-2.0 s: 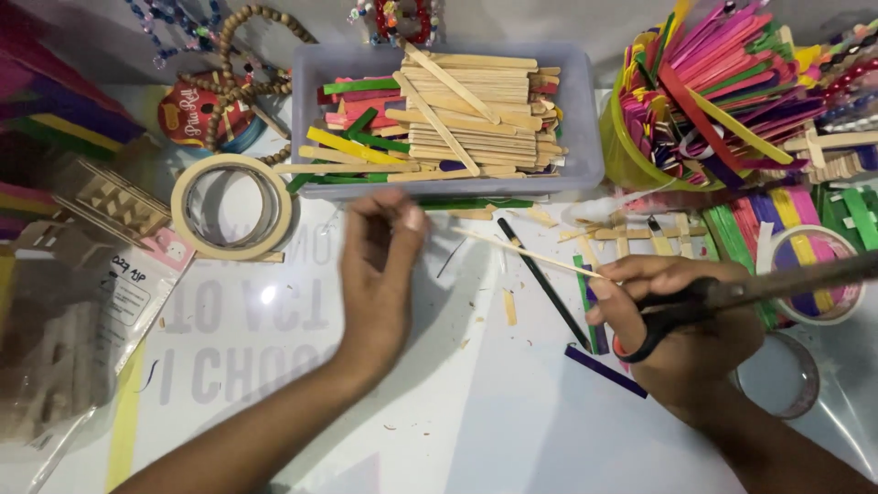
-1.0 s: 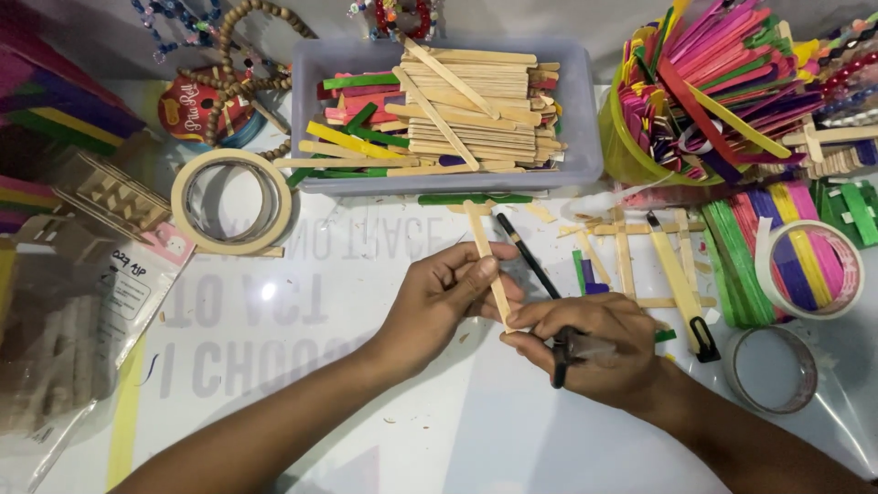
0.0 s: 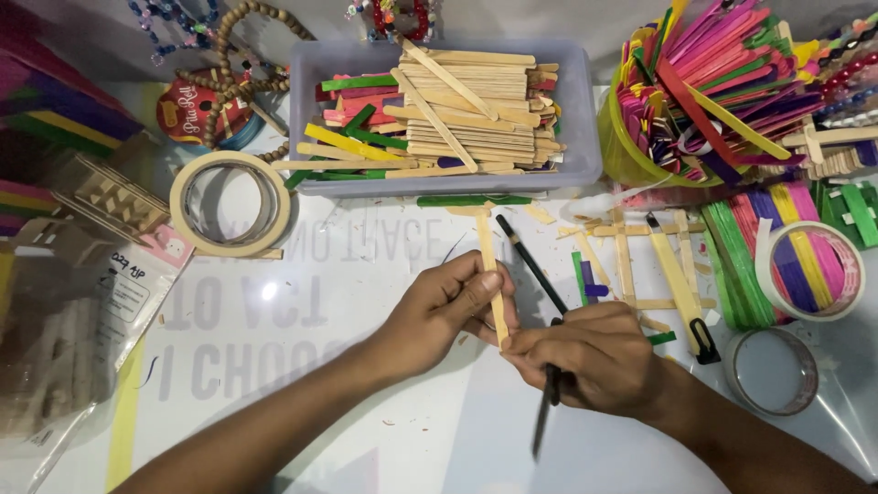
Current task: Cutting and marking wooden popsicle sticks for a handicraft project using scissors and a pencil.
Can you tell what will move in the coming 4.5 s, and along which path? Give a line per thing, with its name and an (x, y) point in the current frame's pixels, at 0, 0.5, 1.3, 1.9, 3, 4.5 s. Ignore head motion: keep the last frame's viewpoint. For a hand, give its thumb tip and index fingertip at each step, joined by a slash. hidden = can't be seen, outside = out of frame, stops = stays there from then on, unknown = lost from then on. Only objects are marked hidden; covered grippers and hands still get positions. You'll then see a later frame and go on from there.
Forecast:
black-handled scissors: (551, 384) (590, 348) (561, 337) (552, 334) (547, 331) (545, 329)
trimmed plain popsicle stick: (492, 279) (480, 275) (469, 322) (468, 318) (464, 316) (465, 332)
left hand: (495, 273)/(508, 297) (489, 283)/(493, 309) (446, 340)/(527, 312) (449, 331)/(521, 328) (453, 331)/(516, 324) (450, 352)/(513, 311)
right hand: (506, 361)/(533, 356) (534, 378)/(547, 314) (569, 434)/(539, 364) (558, 428)/(535, 365) (543, 423)/(539, 368) (535, 419)/(540, 365)

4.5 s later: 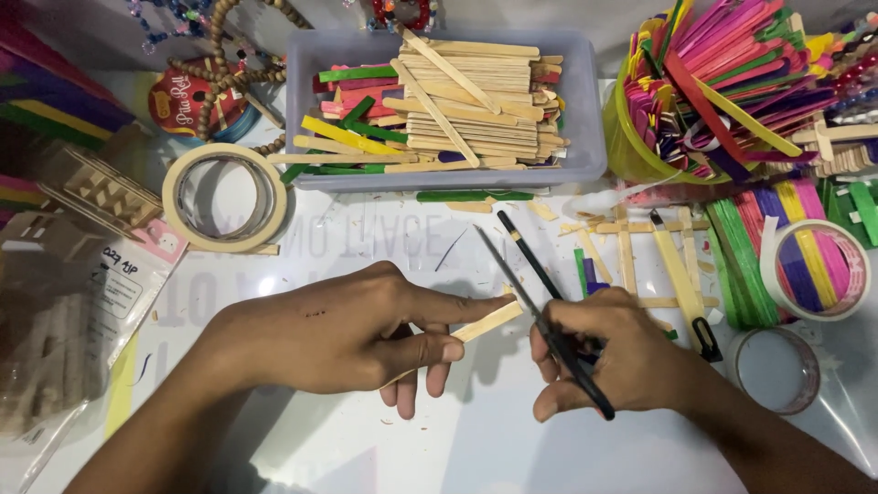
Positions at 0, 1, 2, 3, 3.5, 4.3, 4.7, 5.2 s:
black-handled scissors: (547, 328) (557, 300) (534, 316) (649, 302) (656, 306) (708, 339) stops
trimmed plain popsicle stick: (466, 332) (471, 323) (463, 281) (455, 235) (424, 234) (387, 223) (382, 203) (250, 102)
second trimmed plain popsicle stick: hidden (485, 319) (455, 350) stops
green popsicle stick: (475, 196) (475, 196) (475, 196) (475, 196) (475, 196) (456, 228) (455, 235) (424, 180)
small plain stick offcut: (469, 207) (469, 207) (469, 207) (469, 207) (469, 207) (469, 207) (475, 243) (434, 189)
left hand: (452, 352)/(516, 311) (462, 340)/(437, 344) (453, 298)/(443, 303) (454, 245)/(455, 207) (406, 243)/(405, 223) (370, 240)/(367, 226) (361, 222)/(361, 201) (274, 123)/(250, 115)
right hand: (537, 419)/(542, 365) (529, 342)/(534, 317) (524, 365)/(509, 288) (699, 342)/(669, 299) (753, 303)/(716, 304) (482, 243)/(488, 231) (526, 258)/(487, 247) (467, 194)/(478, 217)

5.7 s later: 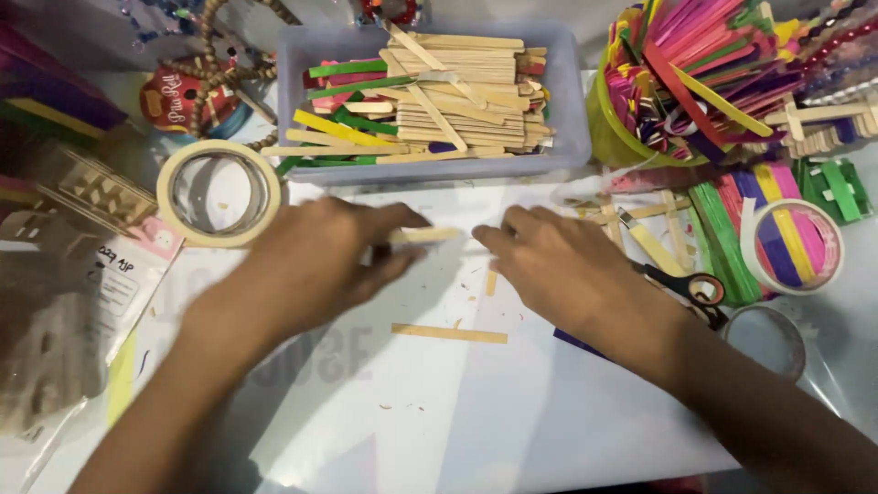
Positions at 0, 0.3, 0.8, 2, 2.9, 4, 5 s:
trimmed plain popsicle stick: (414, 237) (374, 229) (454, 310) (485, 335) (444, 244) (454, 276) (454, 276)
second trimmed plain popsicle stick: (449, 333) (449, 333) (460, 333) (477, 384) (476, 315) (512, 171) (560, 190)
green popsicle stick: (364, 86) (364, 86) (364, 86) (364, 86) (364, 86) (437, 124) (344, 70)
left hand: (417, 257)/(420, 226) (365, 246)/(361, 223) (443, 349)/(452, 311) (467, 381)/(470, 381) (444, 269)/(457, 270) (450, 199)/(458, 148) (303, 88)/(325, 59)
right hand: (498, 265)/(485, 235) (560, 264)/(561, 266) (520, 274)/(502, 263) (504, 233)/(492, 230) (517, 296)/(510, 290) (548, 202)/(541, 183) (601, 239)/(594, 205)

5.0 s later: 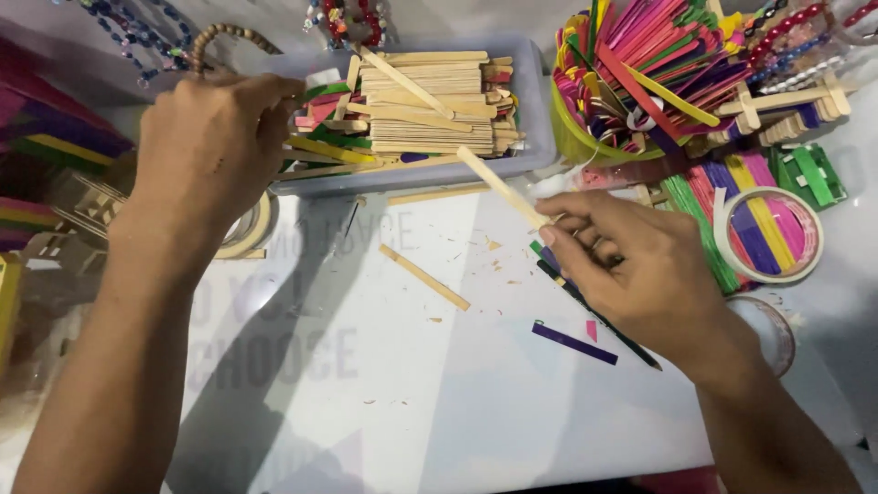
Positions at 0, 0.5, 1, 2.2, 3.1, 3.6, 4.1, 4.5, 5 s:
black-handled scissors: (642, 274) (642, 274) (642, 274) (611, 269) (584, 242) (617, 263) (627, 265) (623, 262) (618, 271)
trimmed plain popsicle stick: (424, 277) (424, 277) (424, 277) (444, 293) (476, 311) stops
second trimmed plain popsicle stick: (505, 191) (461, 273) (486, 239) hidden hidden hidden hidden hidden hidden
dark green pencil: (598, 314) (598, 314) (598, 314) (598, 314) (587, 341) (557, 325) (561, 306) (573, 318) (573, 318)
right hand: (552, 235)/(543, 203) (511, 298)/(496, 283) (526, 267)/(515, 256) (622, 295)/(637, 264) (539, 293)/(565, 263) (622, 298)/(613, 263) (575, 335)/(569, 330) (629, 292)/(599, 267) (614, 312)/(608, 291)

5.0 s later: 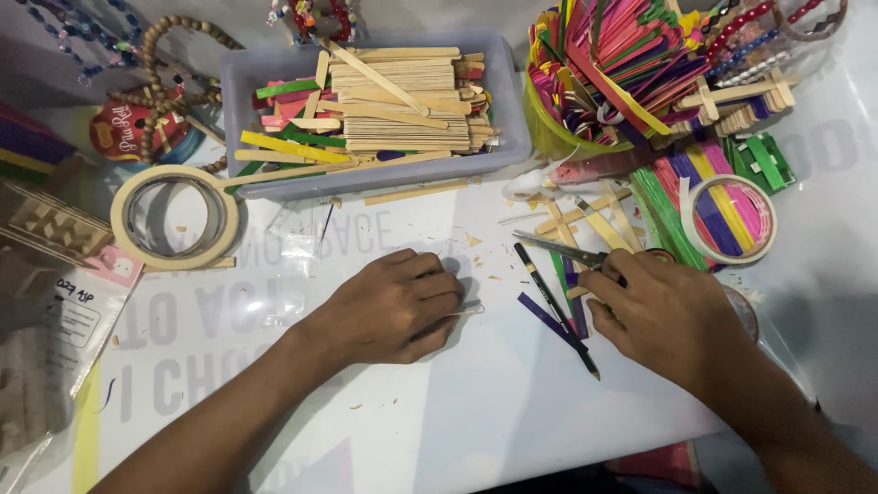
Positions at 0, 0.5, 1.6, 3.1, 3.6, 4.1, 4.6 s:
black-handled scissors: (597, 261) (629, 223) (641, 233) stops
trimmed plain popsicle stick: (462, 312) (460, 313) (460, 311) (459, 311) (453, 313) (441, 312) (449, 318)
dark green pencil: (556, 310) (556, 310) (556, 310) (556, 310) (565, 277) (621, 253) (594, 226)
dark purple cut stick: (551, 322) (551, 322) (551, 322) (551, 322) (581, 309) (615, 297) (615, 297)
green cut stick: (560, 273) (560, 273) (560, 273) (560, 273) (586, 253) (604, 239) (597, 244)
popsicle stick frame: (590, 229) (638, 243) hidden (831, 135) stops
yellow utility knife: (613, 236) (617, 226) (632, 267) stops
right hand: (594, 300)/(588, 280) (653, 271)/(630, 239) unknown

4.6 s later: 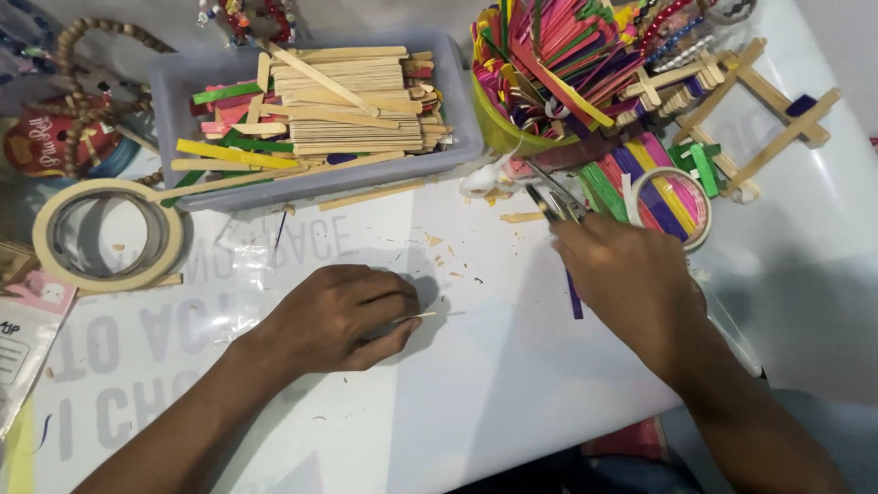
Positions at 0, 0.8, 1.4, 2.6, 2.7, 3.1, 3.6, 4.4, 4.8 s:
black-handled scissors: (576, 206) (576, 206) (576, 206) (576, 206) (576, 206) (576, 206) (593, 227) (622, 240) (572, 305)
trimmed plain popsicle stick: (412, 317) (418, 324) (409, 325) (392, 282) (387, 280) (379, 273) (387, 266) (365, 313) (317, 258)
second trimmed plain popsicle stick: hidden hidden hidden (366, 323) (366, 323) (366, 323) (366, 323) (381, 326) (351, 272)
dark green pencil: (551, 217) (514, 254) stops
dark purple cut stick: (573, 291) (559, 259) (745, 38) (547, 48) stops
green cut stick: (555, 234) (548, 240) (776, 12) (549, 1) stops
short plain stick piece: (523, 217) (523, 217) (523, 217) (650, 124) (631, 79) (437, 56) (415, 126) stops
left hand: (419, 318)/(409, 317) (423, 327)/(410, 329) (419, 325)/(414, 323) (397, 286)/(396, 293) (394, 283)/(392, 289) (383, 276)/(381, 283) (384, 269)/(382, 271) (360, 328)/(337, 326) (347, 272)/(326, 298)
right hand: (565, 239)/(571, 243) (557, 275)/(559, 254) (702, 72)/outside (688, 156)/(696, 143) (684, 94)/(687, 88) (487, 54)/(485, 45) (609, 256)/(605, 211) (636, 266)/(633, 241) (591, 339)/(580, 303)

